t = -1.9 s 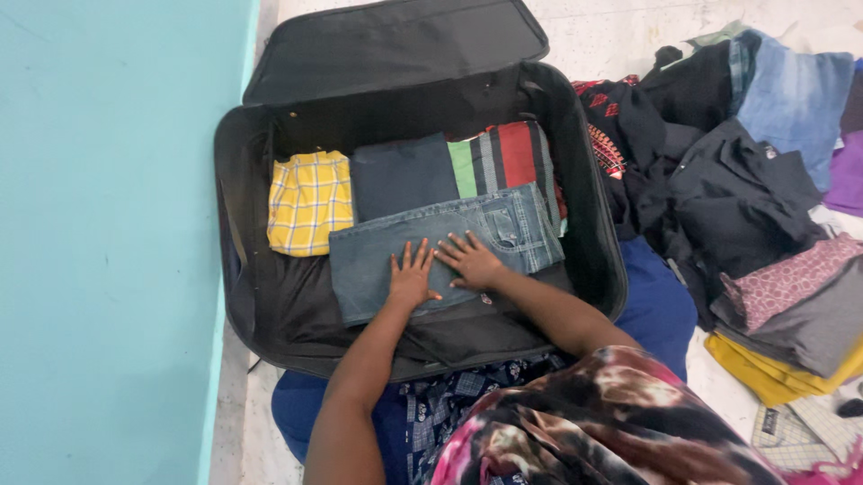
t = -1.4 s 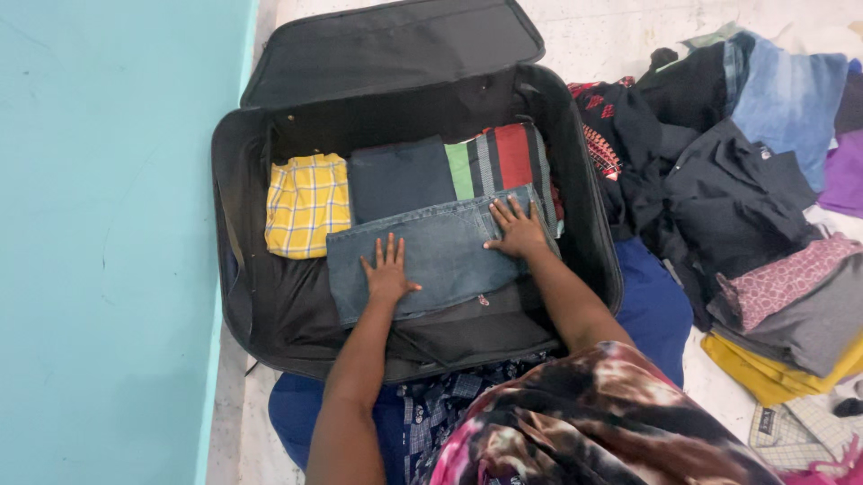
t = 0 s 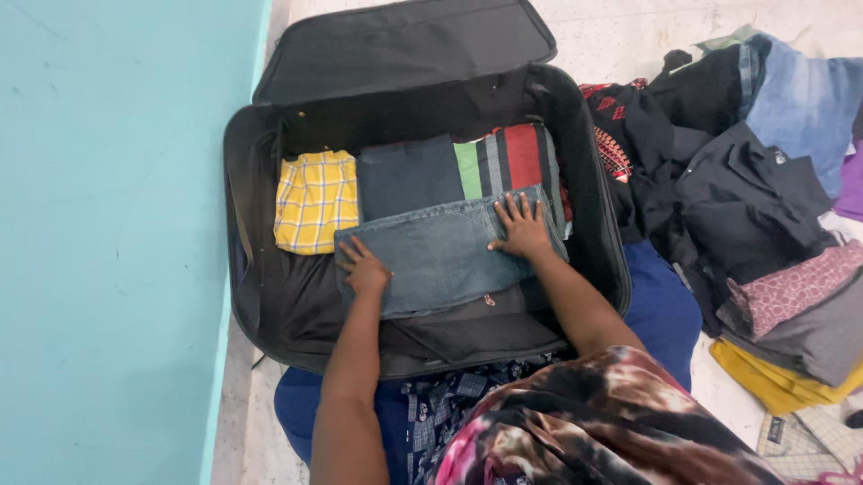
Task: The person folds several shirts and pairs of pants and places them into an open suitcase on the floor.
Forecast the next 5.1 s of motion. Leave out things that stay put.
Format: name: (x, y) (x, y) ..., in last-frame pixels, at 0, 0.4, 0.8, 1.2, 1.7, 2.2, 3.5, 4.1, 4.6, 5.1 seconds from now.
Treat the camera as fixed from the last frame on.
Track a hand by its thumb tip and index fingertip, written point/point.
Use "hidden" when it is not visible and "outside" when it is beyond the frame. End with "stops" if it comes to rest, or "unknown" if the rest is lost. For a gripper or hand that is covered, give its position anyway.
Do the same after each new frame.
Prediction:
faded blue-grey denim jeans: (445, 253) (446, 254) (454, 257) (478, 252) (478, 248) (484, 242) (448, 255) (443, 247) (494, 238) (507, 237)
left hand: (393, 272)/(349, 237) (374, 267)/(324, 260) (377, 259)/(365, 246) (422, 260)/(423, 246) (454, 271)/(448, 252) (435, 257)/(411, 239) (343, 220)/(378, 231) (360, 264)/(356, 239) (470, 234)/(473, 229) (411, 253)/(427, 252)
right hand: (488, 249)/(497, 202) (490, 249)/(498, 201) (490, 244)/(500, 205) (452, 243)/(455, 238) (472, 213)/(471, 220) (493, 223)/(508, 212) (501, 180)/(497, 180) (464, 225)/(469, 223) (460, 256)/(477, 232) (482, 216)/(476, 205)

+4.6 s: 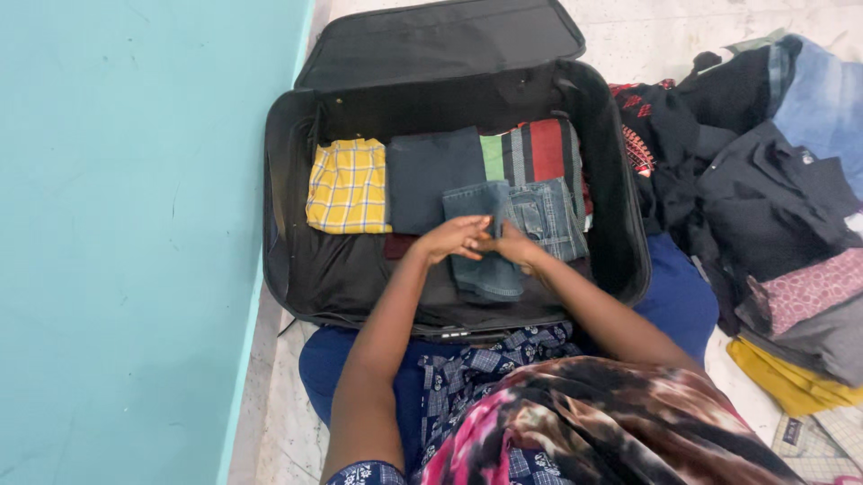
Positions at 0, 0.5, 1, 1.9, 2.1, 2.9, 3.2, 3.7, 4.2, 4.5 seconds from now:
faded blue-grey denim jeans: (510, 229) (522, 225) (546, 166) (445, 175) (453, 204) (450, 208) (456, 206) (473, 203) (489, 204) (489, 208)
left hand: (487, 222)/(490, 220) (429, 235)/(445, 237) (564, 280)/(574, 268) (321, 194)/(360, 179) (313, 228)/(353, 218) (378, 208)/(362, 204) (386, 207)/(371, 202) (450, 199)/(439, 189) (476, 216)/(466, 207) (456, 224)/(430, 210)
right hand: (476, 246)/(494, 224) (498, 203)/(493, 193) (582, 58)/(577, 36) (584, 155)/(580, 133) (548, 181)/(557, 169) (473, 254)/(472, 224) (467, 284)/(461, 252) (506, 180)/(494, 193) (511, 205)/(523, 185) (542, 207)/(557, 186)

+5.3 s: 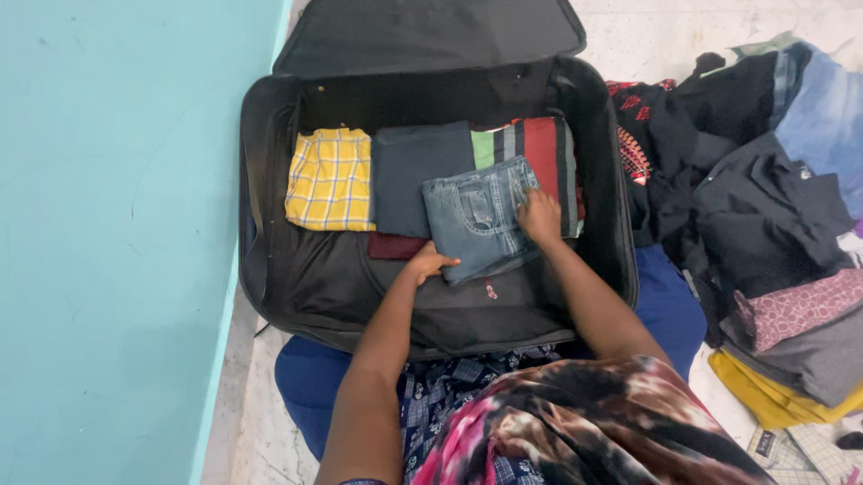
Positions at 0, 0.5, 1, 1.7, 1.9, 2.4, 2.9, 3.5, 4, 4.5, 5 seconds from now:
faded blue-grey denim jeans: (483, 220) (488, 219) (488, 224) (489, 222) (489, 222) (484, 228) (491, 229) (504, 157) (486, 169) (488, 181) (485, 183)
left hand: (465, 262)/(450, 236) (459, 263)/(446, 240) (465, 267)/(444, 246) (465, 265)/(445, 248) (464, 266)/(441, 248) (463, 256)/(447, 243) (465, 242)/(455, 232) (520, 184)/(502, 136) (575, 230)/(566, 174) (429, 167)/(379, 138) (387, 180)/(366, 157)
right hand: (520, 205)/(527, 189) (437, 257)/(431, 233) (473, 225)/(484, 191) (453, 243)/(450, 214) (454, 249)/(449, 221) (528, 199)/(550, 183) (485, 204)/(500, 210) (511, 162)/(505, 167) (520, 170)/(492, 170) (514, 168)/(490, 169) (513, 166)/(487, 166)

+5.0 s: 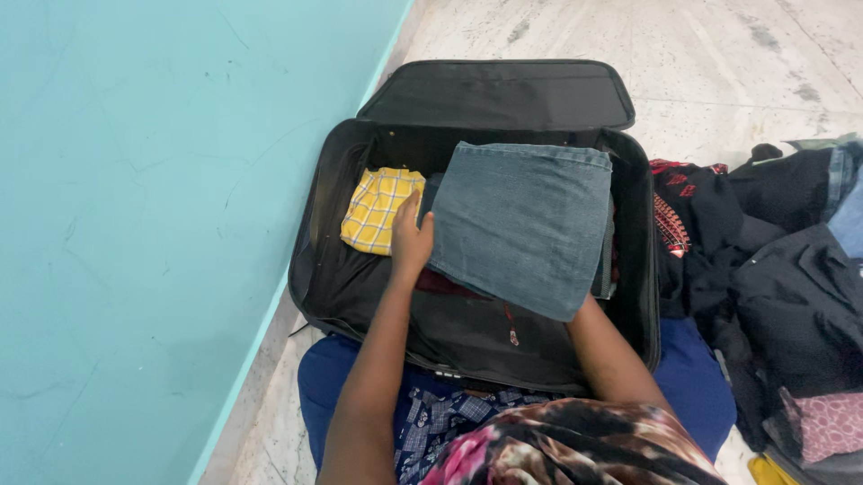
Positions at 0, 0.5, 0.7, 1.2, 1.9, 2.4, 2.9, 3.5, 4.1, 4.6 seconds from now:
faded blue-grey denim jeans: (519, 226) (473, 246) (446, 275) (432, 270) (414, 272) (408, 252) (388, 205) (383, 208) (378, 221) (378, 221)
left hand: (430, 211)/(415, 189) (465, 245)/(455, 230) (432, 260)/(453, 250) (418, 251)/(447, 238) (356, 238)/(389, 229) (383, 250)/(376, 235) (403, 257)/(401, 221) (402, 246)/(406, 222) (397, 264)/(401, 245) (500, 331)/(503, 309)
right hand: (548, 215)/(524, 213) (472, 253)/(472, 228) (432, 296)/(439, 251) (493, 219)/(514, 208) (477, 247)/(473, 240) (456, 244)/(462, 229) (450, 260)/(453, 227) (504, 273)/(488, 250) (501, 284)/(492, 258) (514, 333)/(512, 314)

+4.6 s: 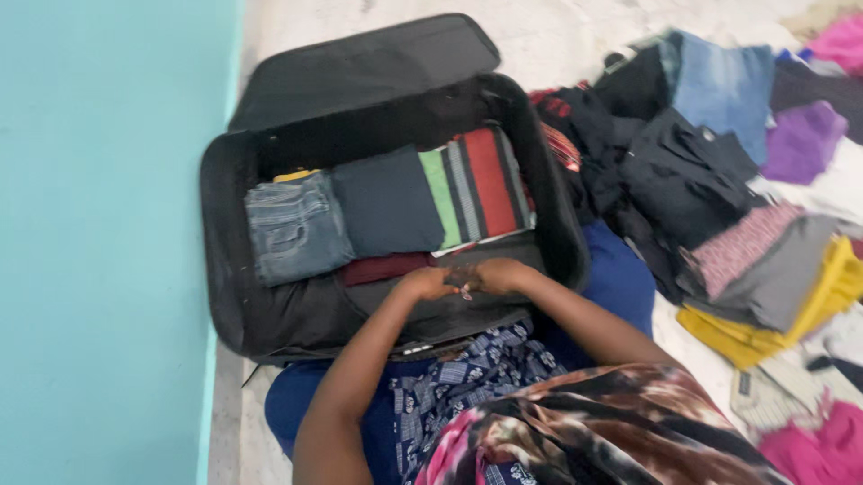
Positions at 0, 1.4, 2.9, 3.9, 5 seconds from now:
light grey garment: (773, 276) (773, 276) (765, 221) (569, 300) (558, 303)
left hand: (456, 295)/(453, 274) (495, 306)/(486, 289) (506, 301)/(498, 278) (530, 303)/(526, 284) (532, 302)/(537, 280)
right hand: (469, 291)/(462, 275) (736, 248)/(754, 242) (820, 229)/(804, 201) (630, 299)/(643, 278) (591, 304)/(587, 278)

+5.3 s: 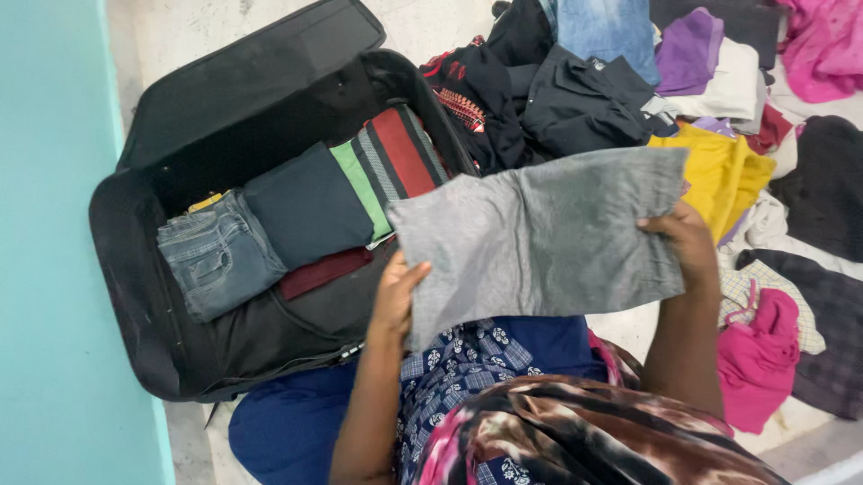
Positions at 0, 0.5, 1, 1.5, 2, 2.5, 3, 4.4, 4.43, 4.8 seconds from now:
light grey garment: (537, 242) (497, 273) (496, 272) (488, 271) (496, 271) (499, 270) (496, 269) (502, 268) stops
left hand: (431, 267)/(430, 241) (406, 284)/(402, 258) (413, 290)/(392, 245) (406, 287)/(399, 256) (409, 285)/(401, 254) (414, 288)/(404, 256) (416, 287)/(405, 252) (424, 287)/(410, 252) stops
right hand: (639, 225)/(635, 218) (608, 249)/(613, 234) (436, 296)/(437, 257) (538, 235)/(556, 203) (506, 242)/(525, 212) (489, 267)/(505, 222) (577, 223)/(589, 214) (586, 230)/(583, 230) (585, 230)/(585, 230) (485, 246)/(501, 208)

